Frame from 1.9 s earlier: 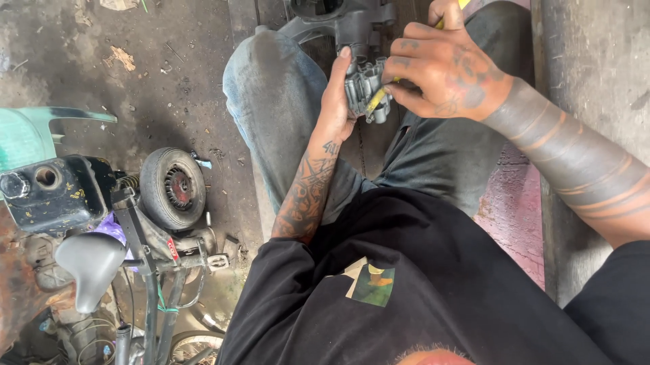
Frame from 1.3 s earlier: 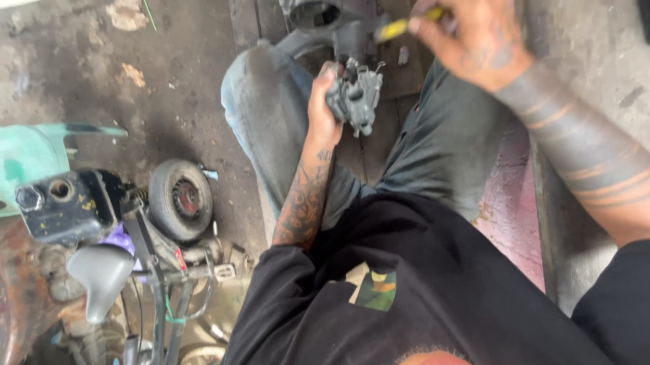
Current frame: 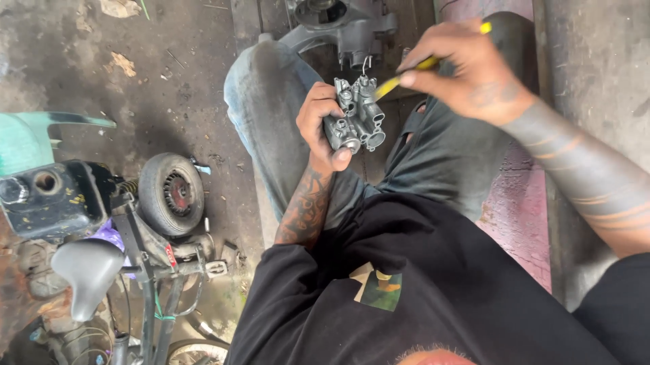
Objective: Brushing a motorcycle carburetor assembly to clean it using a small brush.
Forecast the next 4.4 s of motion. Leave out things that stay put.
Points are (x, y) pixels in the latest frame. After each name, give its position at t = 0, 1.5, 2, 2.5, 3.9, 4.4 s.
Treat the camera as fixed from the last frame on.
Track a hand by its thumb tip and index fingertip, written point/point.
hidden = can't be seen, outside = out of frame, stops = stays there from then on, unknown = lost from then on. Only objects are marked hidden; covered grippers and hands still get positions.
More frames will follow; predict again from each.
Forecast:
silver metal carburetor: (354, 116) (312, 177) (325, 53) (347, 63) (359, 70) (359, 74)
small yellow-handled brush: (432, 61) hidden (427, 31) (438, 77) (405, 43) (423, 39)
left hand: (347, 147)/(342, 114) (284, 233)/(291, 179) (304, 60)/(307, 46) (367, 78)/(342, 60) (348, 51)/(340, 57) (353, 47)/(344, 61)

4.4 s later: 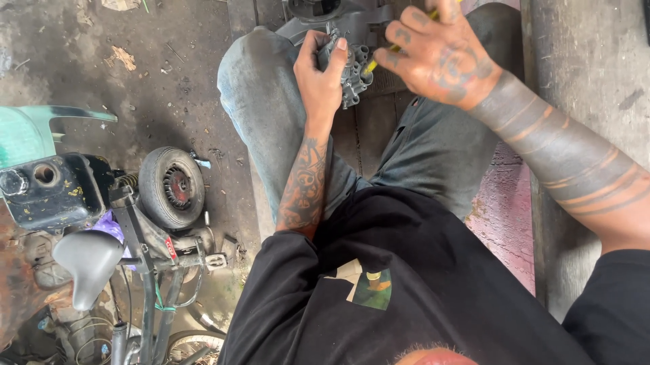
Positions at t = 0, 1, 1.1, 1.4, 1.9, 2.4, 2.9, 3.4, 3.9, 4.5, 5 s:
small yellow-handled brush: (411, 32) (414, 30) (414, 38) (411, 34) (413, 39) (413, 33) (417, 42) (416, 34) (416, 36) (389, 41) (417, 22)
right hand: (390, 37)/(393, 54) (384, 37)/(394, 55) (368, 50)/(389, 66) (373, 44)/(387, 61) (373, 42)/(391, 63) (381, 45)/(392, 64) (384, 46)/(392, 68) (390, 50)/(394, 68) (378, 42)/(392, 61) (384, 38)/(392, 45) (381, 48)/(387, 53)

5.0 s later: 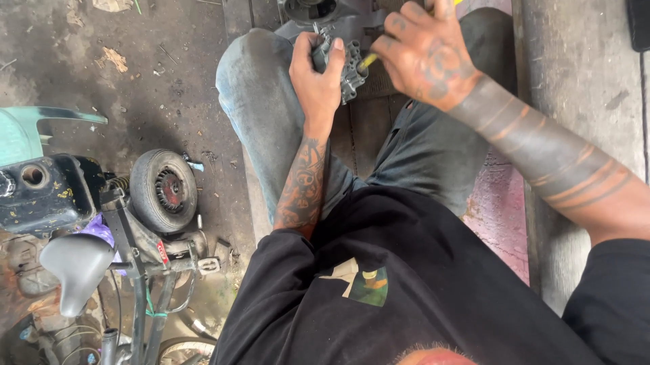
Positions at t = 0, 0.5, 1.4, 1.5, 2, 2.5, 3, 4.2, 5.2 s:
silver metal carburetor: (347, 65) (345, 73) (348, 74) (352, 73) (356, 77) (356, 85) (365, 91) (339, 62) (326, 56)
small yellow-handled brush: (414, 24) (412, 28) (416, 39) (419, 25) (422, 26) (423, 39) (422, 49) (437, 38) (425, 47)
left hand: (336, 43)/(327, 55) (331, 39)/(330, 59) (338, 41)/(334, 61) (340, 42)/(336, 62) (345, 42)/(341, 64) (350, 39)/(340, 67) (361, 48)/(365, 66) (348, 63)/(330, 58) (332, 65)/(314, 60)
right hand: (379, 49)/(384, 54) (383, 40)/(386, 46) (379, 50)/(393, 64) (380, 51)/(392, 62) (382, 55)/(390, 68) (386, 52)/(398, 67) (389, 67)/(397, 79) (391, 58)/(404, 55) (377, 57)/(390, 55)

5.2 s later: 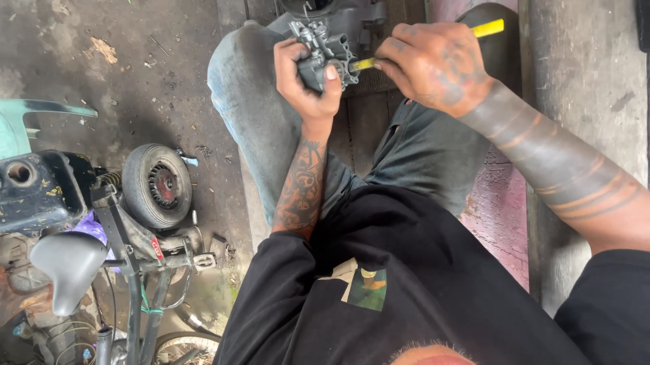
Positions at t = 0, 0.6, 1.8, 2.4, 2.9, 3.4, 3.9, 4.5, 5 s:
silver metal carburetor: (325, 57) (325, 61) (316, 63) (358, 90) (363, 114) (360, 120) (358, 113) (360, 104) (345, 74)
small yellow-handled brush: (427, 47) (431, 47) (449, 34) (408, 38) (407, 49) (408, 63) (407, 56) (413, 60) (424, 30)
left hand: (331, 67)/(313, 61) (338, 68)/(312, 58) (302, 63)/(296, 58) (350, 43)/(355, 58) (373, 60)/(390, 65) (371, 69)/(386, 59) (369, 62)/(383, 60) (361, 50)/(368, 52) (320, 35)/(336, 53)
right hand: (377, 57)/(390, 55) (378, 54)/(395, 51) (397, 35)/(413, 34) (384, 52)/(393, 69) (371, 71)/(383, 93) (375, 75)/(373, 92) (375, 77)/(381, 97) (379, 72)/(393, 96) (397, 35)/(407, 33)

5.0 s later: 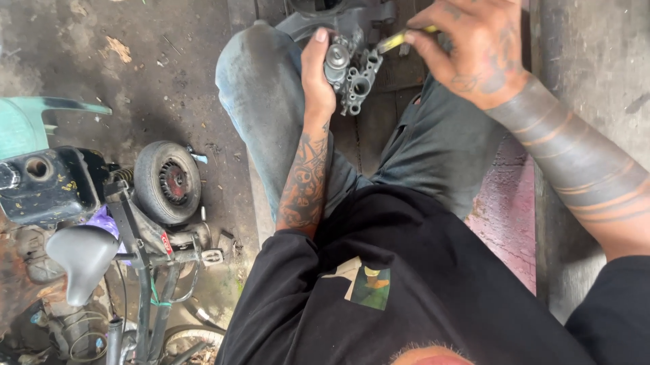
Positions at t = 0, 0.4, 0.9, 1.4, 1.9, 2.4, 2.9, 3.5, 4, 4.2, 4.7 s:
silver metal carburetor: (351, 73) (343, 70) (346, 77) (351, 76) (357, 78) (361, 77) (366, 81) (372, 80) (371, 86) (371, 83) (366, 80)
small yellow-handled brush: (432, 28) (434, 52) (437, 24) (422, 29) (469, 20) (405, 50) (406, 57) (409, 49) (439, 34) stops
left hand: (326, 34)/(342, 52) (312, 49)/(329, 53) (310, 58)/(332, 56) (296, 48)/(345, 56) (322, 41)/(359, 45) (321, 41)/(361, 48) (335, 44)/(367, 52) (351, 44)/(376, 59) (351, 43)/(382, 66) (351, 43)/(380, 64) (345, 42)/(378, 61)
right hand: (404, 33)/(414, 31) (382, 62)/(397, 60) (405, 38)/(413, 30) (392, 49)/(407, 39) (410, 31)/(422, 26) (386, 63)/(402, 58) (384, 64)/(402, 58) (388, 55)/(408, 51) (391, 56)/(406, 56) (387, 55)/(406, 55) (384, 53)/(404, 52)

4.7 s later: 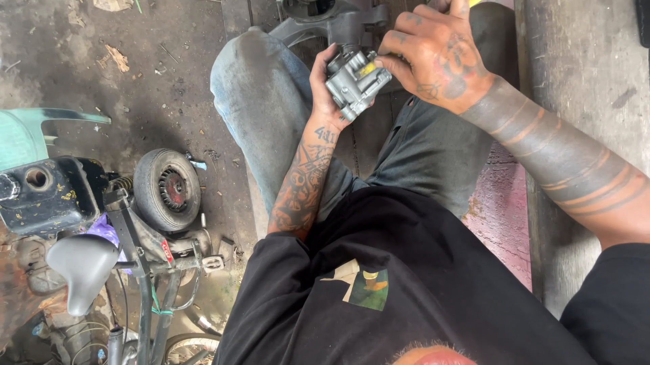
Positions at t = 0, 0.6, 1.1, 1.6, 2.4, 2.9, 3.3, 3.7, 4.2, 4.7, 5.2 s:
small yellow-handled brush: (421, 34) (420, 37) (413, 48) (409, 53) (411, 48) (421, 48) (435, 21) (411, 50) (416, 51) (434, 30) (426, 33)
left hand: (334, 47)/(368, 64) (335, 47)/(368, 64) (338, 47)/(371, 66) (347, 47)/(377, 69) (343, 46)/(367, 64) (324, 48)/(353, 51) (318, 51)/(346, 49) (319, 55)/(345, 51) (325, 49)/(349, 51) (326, 54)/(346, 53) (326, 58)/(345, 52)
right hand: (372, 56)/(392, 55) (372, 57)/(393, 51) (368, 73)/(384, 65) (366, 81)/(384, 73) (366, 83)/(384, 76) (373, 71)/(387, 65) (377, 52)/(397, 45) (367, 83)/(374, 71) (366, 81)/(382, 67) (381, 63)/(396, 54) (376, 67)/(393, 53)

